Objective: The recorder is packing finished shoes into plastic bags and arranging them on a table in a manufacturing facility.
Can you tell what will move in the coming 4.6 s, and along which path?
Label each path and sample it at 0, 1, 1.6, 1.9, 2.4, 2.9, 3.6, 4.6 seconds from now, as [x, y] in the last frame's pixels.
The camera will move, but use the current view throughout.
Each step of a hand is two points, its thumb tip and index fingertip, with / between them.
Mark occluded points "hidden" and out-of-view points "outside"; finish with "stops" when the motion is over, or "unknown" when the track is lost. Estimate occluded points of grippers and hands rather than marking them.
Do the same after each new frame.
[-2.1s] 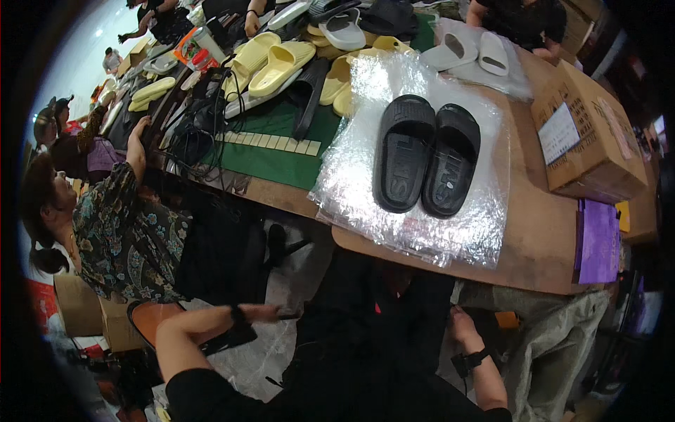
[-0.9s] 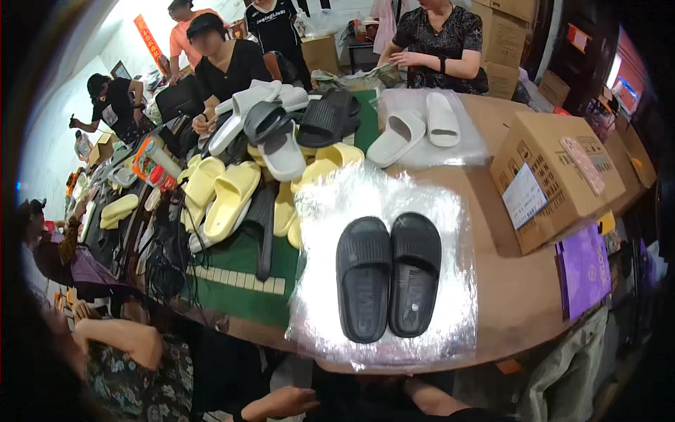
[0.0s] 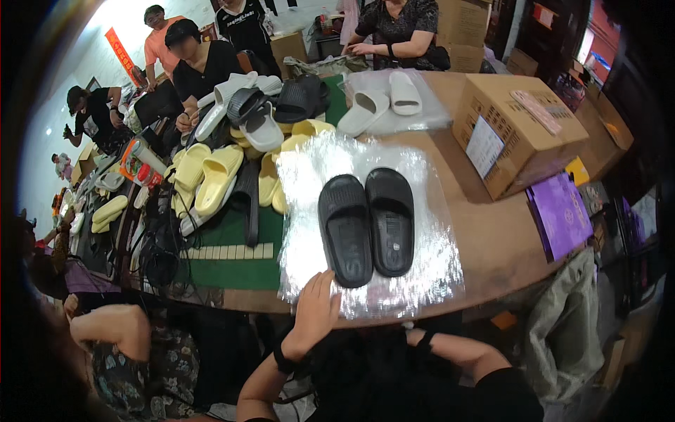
pair of black slides: [368, 225] [377, 211] [424, 277] [412, 331] [419, 361] [434, 313] [428, 276] [379, 212]
clear plastic bag: hidden hidden hidden hidden [378, 227] [394, 223] [402, 222] [381, 216]
left hand: [337, 297]/[331, 276] [343, 293]/[346, 274] [359, 297]/[367, 275] [343, 291]/[351, 274] [348, 281]/[351, 270] [374, 270]/[376, 257] [387, 279]/[394, 258] [380, 298]/[392, 278]
right hand: [402, 348]/[401, 346] [368, 226]/[378, 204] [451, 304]/[450, 279] [457, 351]/[444, 330] [455, 378]/[435, 356] [446, 346]/[448, 320] [425, 306]/[436, 289] [386, 265]/[386, 234]

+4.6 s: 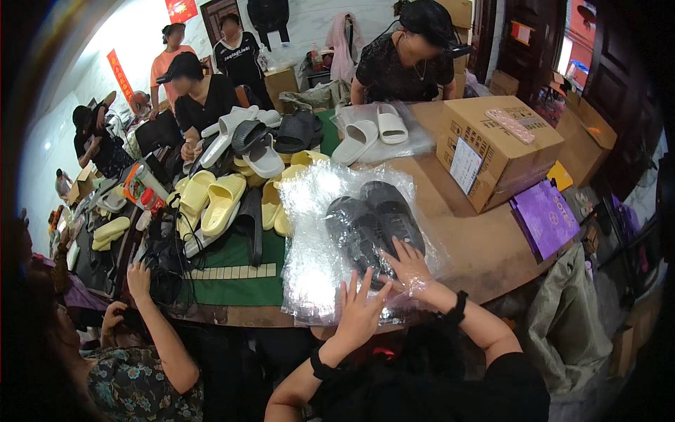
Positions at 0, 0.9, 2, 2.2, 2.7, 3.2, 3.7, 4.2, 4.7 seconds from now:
pair of black slides: [376, 228] [373, 227] [374, 224] [374, 224] [380, 229] [407, 219] [458, 224] [460, 236] [459, 239]
clear plastic bag: [378, 230] [376, 233] [379, 233] [378, 234] [383, 237] [411, 222] [461, 231] [464, 246] [464, 249]
left hand: [381, 305]/[390, 284] [363, 307]/[369, 288] [366, 300]/[367, 287] [363, 302]/[366, 289] [368, 308]/[371, 297] [370, 310]/[369, 289] [390, 312]/[396, 288] unknown
right hand: [385, 276]/[383, 247] [394, 283]/[396, 267] [392, 291]/[390, 282] [382, 299]/[378, 284] [387, 295]/[382, 266] [455, 259]/[453, 239] [494, 259]/[491, 243] [465, 292]/[457, 265] [367, 316]/[355, 293]

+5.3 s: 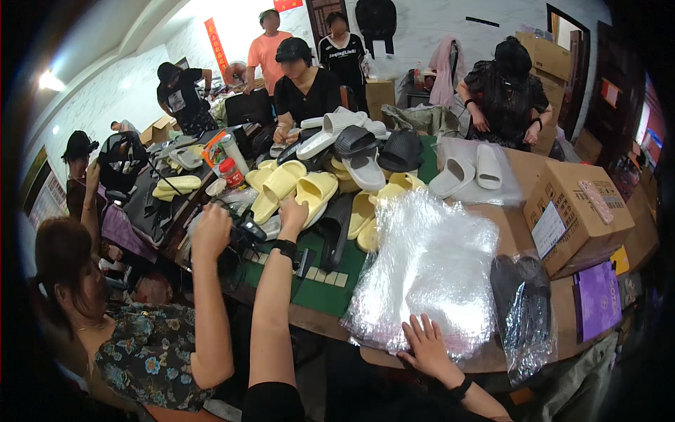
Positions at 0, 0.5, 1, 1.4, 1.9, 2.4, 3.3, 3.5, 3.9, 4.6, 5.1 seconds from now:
pair of black slides: [521, 299] [521, 299] [521, 299] [521, 299] [521, 299] [521, 299] [521, 299] [523, 301] [517, 300] [522, 299] [544, 319]
clear plastic bag: [523, 311] [523, 311] [523, 311] [523, 311] [523, 311] [523, 311] [523, 311] [525, 312] [518, 309] [522, 304] [544, 320]
pair of yellow slides: [297, 192] [299, 194] [297, 193] [290, 195] [302, 188] [428, 224] [441, 273] stops
left hand: [308, 201]/[295, 191] [297, 198]/[294, 192] [300, 187]/[295, 186] [286, 184]/[282, 181] [289, 177]/[284, 176] [403, 222]/[402, 216] [445, 284]/[432, 258] [449, 319]/[447, 286] [451, 356]/[462, 328] stops
right hand: [401, 353]/[407, 324] [401, 360]/[406, 330] [399, 363]/[405, 330] [397, 358]/[400, 327] [391, 355]/[396, 324] [389, 353]/[395, 322] [456, 357]/[462, 337] [521, 318]/[543, 294] [507, 320]/[547, 286] [541, 323]/[552, 303] [575, 310]/[575, 295]

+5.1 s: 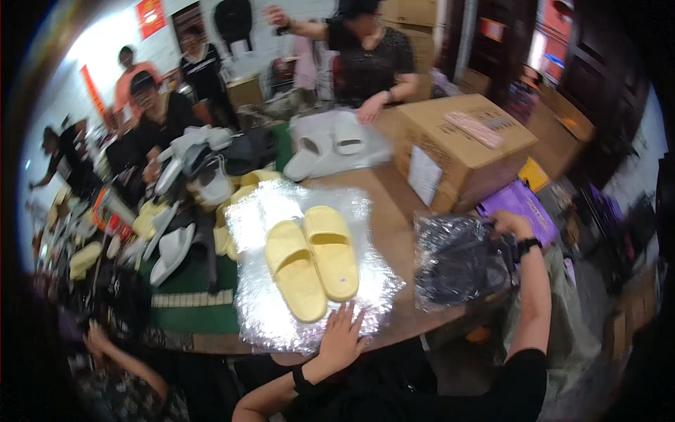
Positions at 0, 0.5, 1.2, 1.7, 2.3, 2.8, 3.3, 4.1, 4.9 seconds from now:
left hand: [368, 337]/[361, 309] [376, 333]/[371, 307] [336, 380]/[343, 372] [321, 395]/[338, 385] unknown
right hand: [494, 240]/[488, 226] [500, 233]/[499, 215] [400, 306]/[396, 294] [378, 321]/[371, 308] [370, 338]/[367, 322] [372, 339]/[367, 323] [377, 354]/[372, 343] [391, 382]/[379, 374] [387, 387]/[375, 376]

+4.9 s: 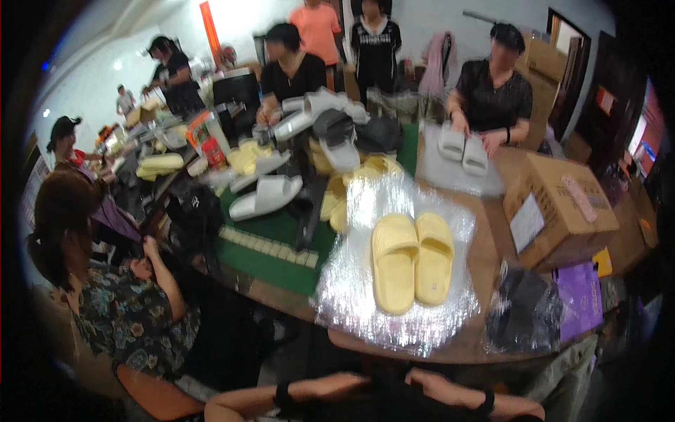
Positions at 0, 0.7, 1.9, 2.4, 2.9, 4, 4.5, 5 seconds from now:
pair of yellow slides: [411, 261] [411, 261] [411, 261] [411, 261] [411, 261] [434, 279] [440, 304] [425, 316]
left hand: [363, 389]/[368, 387] [353, 398]/[381, 386] outside outside [281, 402]/[287, 400] [375, 323]/[383, 303] [377, 323]/[383, 300] [365, 323]/[376, 306]
right hand: [413, 396]/[409, 382] [384, 379]/[369, 369] [452, 394]/[444, 387] [440, 363]/[433, 356] [417, 323]/[423, 302] [429, 304]/[440, 286] [439, 332]/[447, 311] [427, 342]/[430, 321]

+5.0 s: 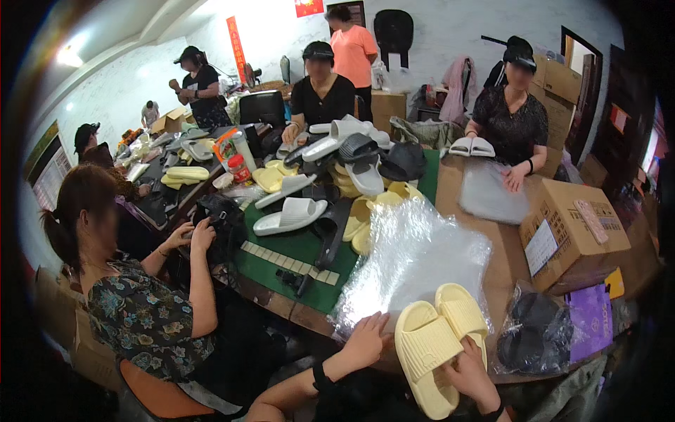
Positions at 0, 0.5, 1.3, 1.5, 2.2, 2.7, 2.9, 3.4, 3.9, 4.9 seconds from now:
pair of yellow slides: [441, 340] [442, 330] [430, 310] [428, 310] [431, 310] [440, 309] [425, 334] [420, 354] [426, 359] [424, 362]
left hand: [381, 345]/[393, 329] [407, 346]/[420, 324] outside unknown
right hand: [441, 365]/[445, 345] [444, 352]/[449, 332] [412, 323]/[423, 311] [410, 323]/[422, 311] [412, 319]/[423, 313] [437, 326]/[443, 311] [437, 355]/[430, 331] [434, 376]/[424, 360] [435, 384]/[428, 368] [433, 396]/[426, 372]

